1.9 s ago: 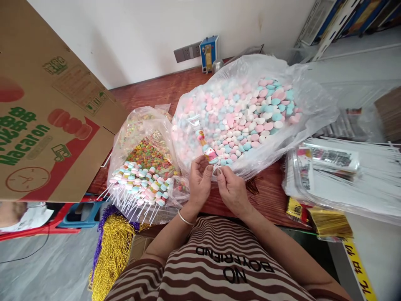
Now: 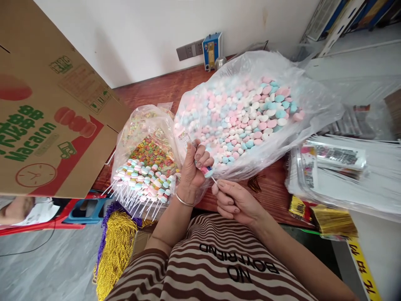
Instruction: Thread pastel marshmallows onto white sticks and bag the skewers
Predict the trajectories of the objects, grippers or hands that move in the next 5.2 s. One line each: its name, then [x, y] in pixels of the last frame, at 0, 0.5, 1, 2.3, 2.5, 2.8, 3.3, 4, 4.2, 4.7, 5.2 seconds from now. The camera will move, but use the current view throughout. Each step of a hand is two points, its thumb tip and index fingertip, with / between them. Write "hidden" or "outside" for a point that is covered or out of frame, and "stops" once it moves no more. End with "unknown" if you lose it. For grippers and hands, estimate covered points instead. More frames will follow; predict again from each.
marshmallow skewer in clear printed wrapper: [200, 162] [205, 160] [202, 159] [215, 152] [212, 148] [201, 163] [203, 163] [213, 160] [211, 157] [213, 146] [211, 150]
left hand: [190, 137]/[199, 143] [205, 142]/[207, 149] [192, 139]/[204, 144] [220, 167]/[218, 174] [218, 165]/[217, 167] [192, 139]/[200, 142] [199, 141]/[203, 143] [224, 156]/[225, 160] [230, 160]/[230, 160] [216, 162]/[215, 156] [210, 161]/[212, 161]
right hand: [217, 183]/[213, 192] [217, 175]/[217, 179] [218, 179]/[216, 188] [227, 173]/[225, 178] [227, 175]/[224, 179] [218, 183]/[218, 191] [218, 182]/[218, 189] [223, 177]/[219, 174] [224, 173]/[222, 177] [223, 174]/[223, 180] [223, 174]/[223, 182]

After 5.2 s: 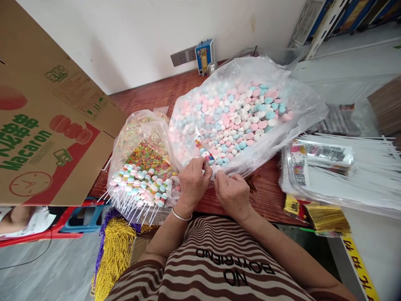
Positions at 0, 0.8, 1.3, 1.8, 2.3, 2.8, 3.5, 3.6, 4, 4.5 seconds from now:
marshmallow skewer in clear printed wrapper: [204, 152] [200, 160] [203, 164] [207, 158] [218, 148] [217, 151] [207, 159] [208, 159] [205, 159] [208, 151]
left hand: [204, 164]/[206, 163] [193, 149]/[197, 145] [185, 138]/[205, 144] [215, 151]/[215, 148] [219, 166]/[218, 165] [223, 170]/[222, 175] [214, 148]/[216, 149] [220, 152]/[220, 155] [220, 153]/[218, 164] [220, 162]/[216, 159]
right hand: [217, 175]/[217, 183] [218, 183]/[214, 184] [219, 184]/[217, 193] [221, 179]/[217, 177] [226, 178]/[223, 181] [229, 178]/[225, 181] [219, 184]/[218, 191] [220, 181]/[218, 188] [222, 181]/[220, 187] [224, 178]/[221, 178]

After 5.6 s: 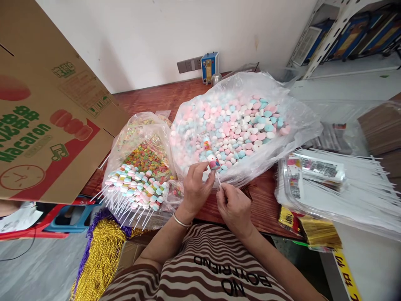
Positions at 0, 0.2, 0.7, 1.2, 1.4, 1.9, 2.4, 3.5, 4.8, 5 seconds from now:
marshmallow skewer in clear printed wrapper: [211, 156] [213, 155] [215, 157] [214, 159] [210, 159] [205, 166] [219, 160] [225, 161] [232, 158] [230, 159]
left hand: [213, 172]/[209, 166] [213, 172]/[212, 166] [216, 172]/[215, 171] [216, 176]/[216, 176] [203, 159]/[203, 159] [210, 156]/[216, 161] [221, 171]/[216, 173] [231, 177]/[231, 183] [224, 173]/[221, 175] [229, 175]/[225, 177]
right hand: [220, 188]/[217, 191] [219, 189]/[215, 189] [220, 188]/[217, 193] [222, 189]/[218, 191] [221, 190]/[216, 190] [220, 190]/[216, 193] [228, 185]/[225, 182] [230, 187]/[226, 192] [226, 180]/[225, 185] [229, 176]/[226, 178]

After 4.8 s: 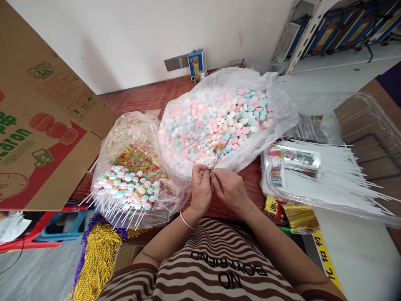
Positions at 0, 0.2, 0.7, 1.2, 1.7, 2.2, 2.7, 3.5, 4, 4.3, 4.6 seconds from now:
marshmallow skewer in clear printed wrapper: [217, 153] [215, 154] [215, 157] [198, 156] [190, 168] [193, 168] [194, 165] [191, 169] [188, 175] [184, 169] [191, 165]
left hand: [210, 168]/[207, 170] [214, 170]/[211, 172] [220, 173]/[219, 167] [207, 168]/[207, 163] [192, 159]/[197, 165] [200, 166]/[202, 165] [201, 168]/[203, 167] [192, 165]/[195, 160] [166, 149]/[178, 159] [185, 157]/[188, 156] [202, 162]/[201, 165]
right hand: [212, 175]/[212, 180] [215, 170]/[212, 173] [218, 172]/[216, 178] [213, 177]/[209, 178] [198, 182]/[202, 184] [205, 175]/[207, 178] [206, 178]/[204, 176] [208, 187]/[204, 184] [203, 191]/[201, 197] [200, 185]/[200, 192] [202, 184]/[196, 182]

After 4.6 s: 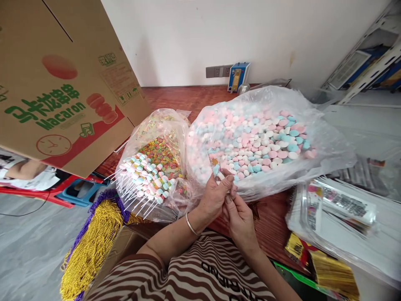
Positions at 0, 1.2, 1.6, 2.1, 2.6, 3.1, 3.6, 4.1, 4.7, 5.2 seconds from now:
marshmallow skewer in clear printed wrapper: [219, 174] [227, 180] [218, 185] [226, 176] [229, 171] [228, 170] [232, 171] [232, 170] [228, 173] [233, 168]
left hand: [234, 175]/[228, 176] [235, 181]/[237, 173] [219, 161]/[216, 163] [229, 172]/[233, 173] [242, 188]/[247, 197] [244, 193]/[237, 189] [232, 186]/[233, 193] [229, 180]/[235, 187] [240, 194]/[235, 206] [242, 189]/[246, 193]
right hand: [226, 197]/[218, 192] [234, 203]/[229, 210] [232, 213]/[229, 208] [233, 198]/[227, 205] [233, 200]/[225, 204] [238, 199]/[232, 196] [239, 202]/[235, 193] [241, 201]/[237, 192] [242, 201]/[236, 200] [239, 199]/[234, 208]

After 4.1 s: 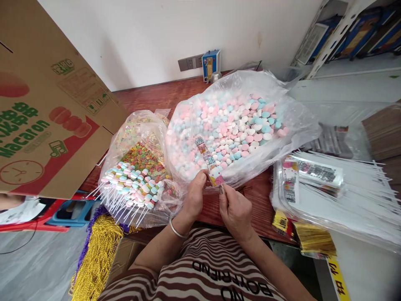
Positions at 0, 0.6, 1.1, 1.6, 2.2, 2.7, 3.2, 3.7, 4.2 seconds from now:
marshmallow skewer in clear printed wrapper: [209, 163] [208, 166] [210, 161] [218, 166] [217, 166] [215, 163] [213, 167] [216, 166] [216, 164]
left hand: [207, 173]/[216, 178] [221, 184]/[218, 197] [218, 180]/[225, 183] [222, 181]/[226, 186] [227, 182]/[233, 175] [223, 178]/[228, 175] [227, 183]/[234, 184] [224, 181]/[228, 180] [226, 181]/[224, 177]
right hand: [222, 192]/[218, 184] [223, 191]/[219, 191] [219, 190]/[217, 200] [223, 182]/[220, 178] [228, 180]/[225, 186] [223, 187]/[219, 188] [226, 194]/[221, 197] [225, 191]/[222, 192] [224, 191]/[220, 198]

